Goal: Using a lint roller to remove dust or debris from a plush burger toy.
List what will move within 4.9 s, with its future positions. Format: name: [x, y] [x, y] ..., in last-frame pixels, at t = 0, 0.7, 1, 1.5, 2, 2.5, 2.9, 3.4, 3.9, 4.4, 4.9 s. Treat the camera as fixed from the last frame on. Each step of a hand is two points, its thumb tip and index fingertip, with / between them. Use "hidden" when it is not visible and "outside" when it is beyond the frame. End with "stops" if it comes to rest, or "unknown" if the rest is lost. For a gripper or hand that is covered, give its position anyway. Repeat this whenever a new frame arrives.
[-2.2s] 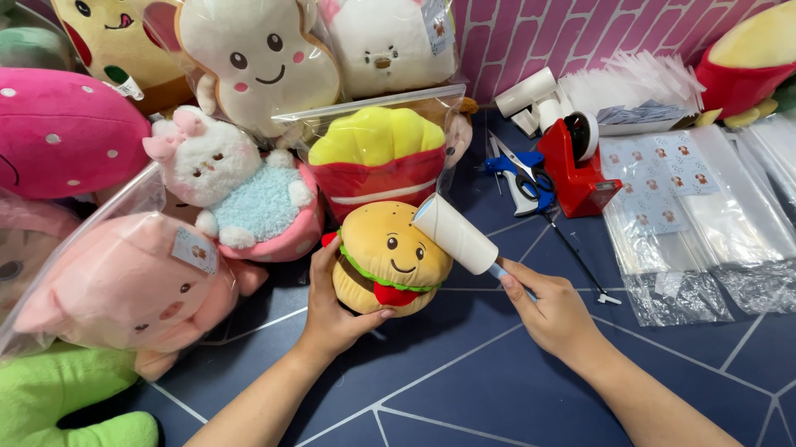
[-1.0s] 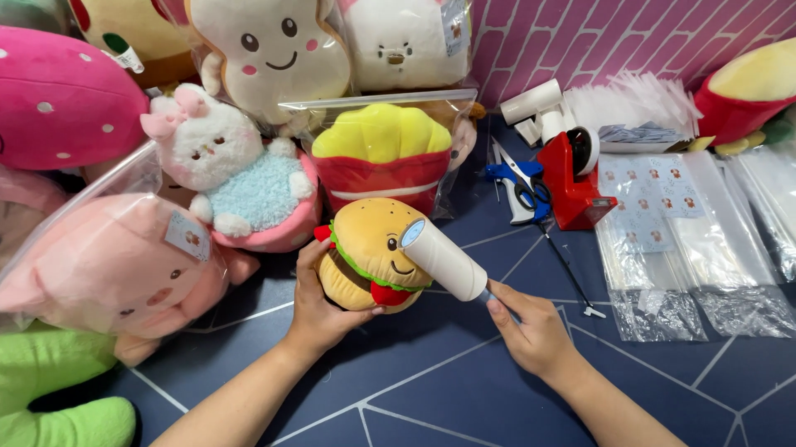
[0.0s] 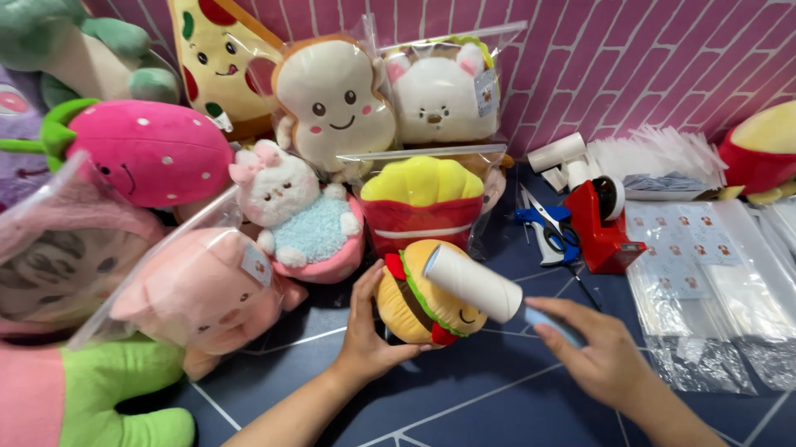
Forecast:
plush burger toy: [428, 294] [436, 294] [443, 302] [445, 294] [426, 292] [423, 293] [417, 293] [427, 282] [428, 284] [442, 315] [443, 313]
lint roller with blue handle: [475, 284] [494, 256] [475, 261] [469, 321] [455, 264] [473, 269] [455, 279] [421, 325] [414, 330] [465, 272] [476, 268]
left hand: [429, 347]/[381, 270] [427, 348]/[395, 279] [429, 346]/[409, 288] [431, 347]/[412, 290] [422, 341]/[381, 286] [422, 343]/[377, 284] [422, 344]/[376, 284] [413, 333]/[368, 279] [407, 332]/[373, 282] [427, 366]/[394, 267] [428, 356]/[408, 276]
right hand: [540, 333]/[528, 304] [566, 296]/[554, 273] [550, 303]/[526, 274] [560, 338]/[527, 317] [506, 308]/[517, 316] [532, 303]/[521, 313] [510, 322]/[512, 324] [492, 355]/[482, 349] [479, 356]/[469, 349] [513, 307]/[525, 321] [526, 298]/[536, 317]

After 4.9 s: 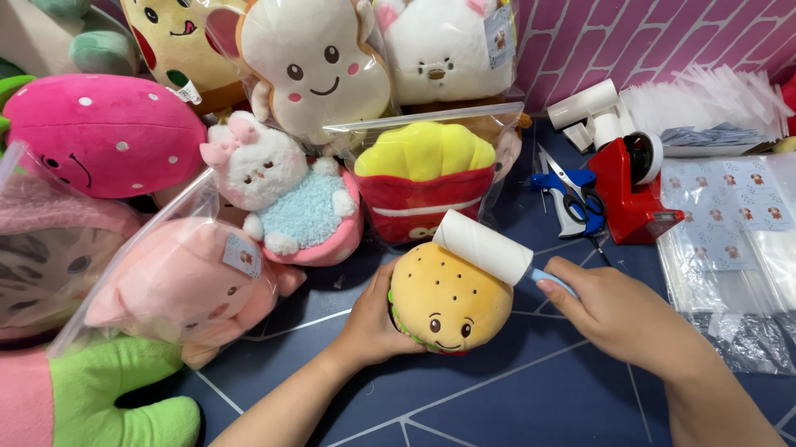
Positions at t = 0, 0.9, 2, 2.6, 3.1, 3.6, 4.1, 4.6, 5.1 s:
plush burger toy: [449, 298] [444, 281] [442, 274] [446, 278] [448, 280] [452, 283] [453, 286] [452, 284] [458, 298]
lint roller with blue handle: [485, 248] [434, 342] [462, 317] [464, 309] [439, 353] [472, 336] [464, 332] [462, 324] [493, 288]
left hand: [434, 346]/[410, 258] [421, 314]/[406, 257] [430, 317]/[404, 251] [430, 323]/[406, 256] [422, 315]/[404, 260] [428, 324]/[404, 271] [432, 326]/[414, 281] [431, 323]/[415, 278] [431, 331]/[419, 269]
right hand: [541, 284]/[552, 301] [487, 375]/[504, 377] [498, 358]/[494, 354] [508, 352]/[515, 357] [500, 383]/[510, 387] [528, 367]/[530, 378] [522, 375]/[537, 377] [516, 365]/[529, 369] [538, 335]/[549, 342]

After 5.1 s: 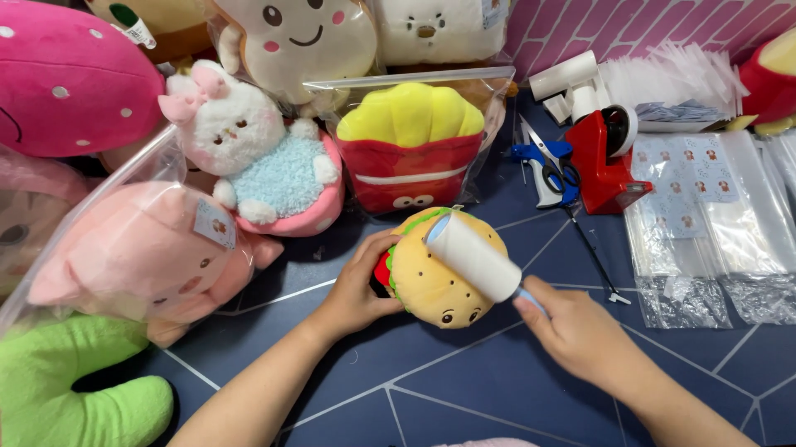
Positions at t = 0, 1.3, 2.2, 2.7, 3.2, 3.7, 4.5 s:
plush burger toy: [443, 268] [442, 259] [435, 251] [435, 249] [440, 250] [446, 261] [444, 260]
lint roller with blue handle: [475, 258] [522, 220] [502, 230] [468, 296] [438, 322] [470, 285] [502, 257]
right hand: [519, 303]/[527, 309] [555, 275]/[551, 283] [523, 283]/[511, 249] [508, 324]/[499, 319] [493, 343]/[496, 328] [531, 329]/[522, 308] [548, 306]/[546, 294]

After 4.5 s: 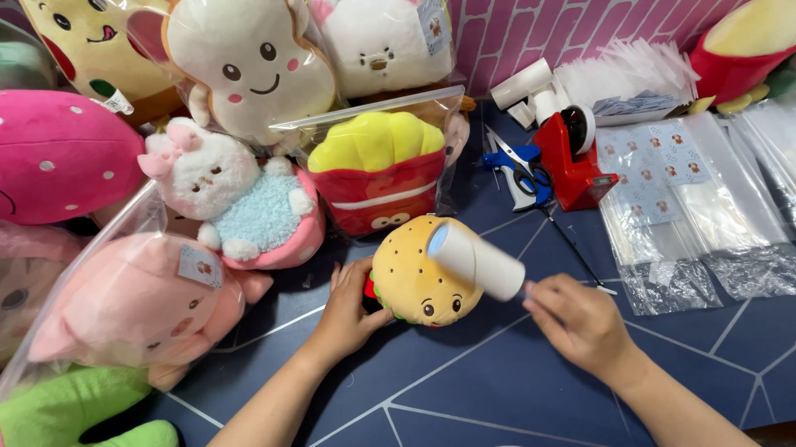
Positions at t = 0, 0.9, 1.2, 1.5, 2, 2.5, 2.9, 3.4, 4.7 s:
lint roller with blue handle: [478, 262] [478, 215] [470, 255] [481, 204] [428, 335] [464, 262] [489, 209] [457, 285] [470, 224]
left hand: [397, 313]/[383, 265] [401, 306]/[379, 267] [402, 306]/[379, 268] [399, 306]/[379, 269] [396, 304]/[381, 265] [400, 300]/[379, 267] [399, 296]/[380, 268] [390, 297]/[376, 263] [406, 310]/[381, 247]
right hand: [528, 303]/[524, 293] [510, 260]/[510, 252] [505, 296]/[509, 287] [512, 251]/[516, 244] [493, 345]/[488, 335] [505, 307]/[506, 296] [522, 262]/[520, 253] [502, 325]/[498, 315] [525, 274]/[517, 255]

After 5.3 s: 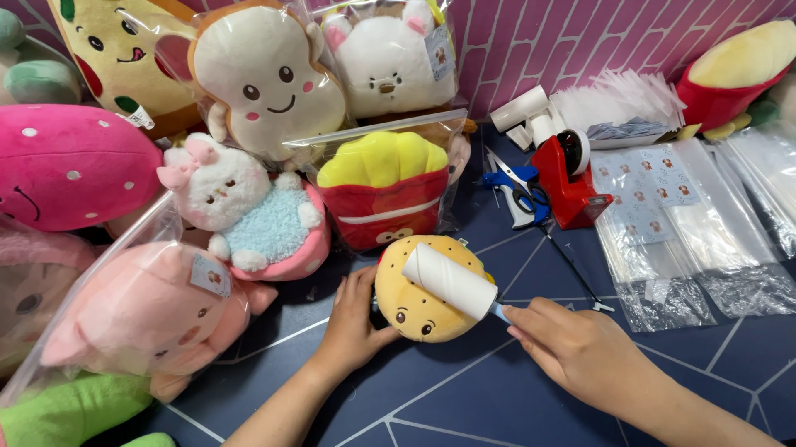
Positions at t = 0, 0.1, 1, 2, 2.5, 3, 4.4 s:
plush burger toy: [430, 288] [432, 285] [446, 287] [416, 308] [420, 305] [406, 286] [387, 276]
lint roller with blue handle: [451, 282] [441, 305] [438, 367] [478, 272] [487, 285] [472, 280] [422, 286]
left hand: [408, 327]/[385, 264] [410, 327]/[387, 265] [407, 318]/[388, 278] [408, 362]/[365, 277] [412, 355]/[377, 283] [405, 331]/[359, 271] [377, 304]/[344, 268]
right hand: [518, 337]/[506, 316] [512, 350]/[493, 329] [513, 379]/[496, 367] [515, 334]/[511, 314] [518, 349]/[515, 331] [510, 342]/[508, 322] [469, 337]/[466, 319]

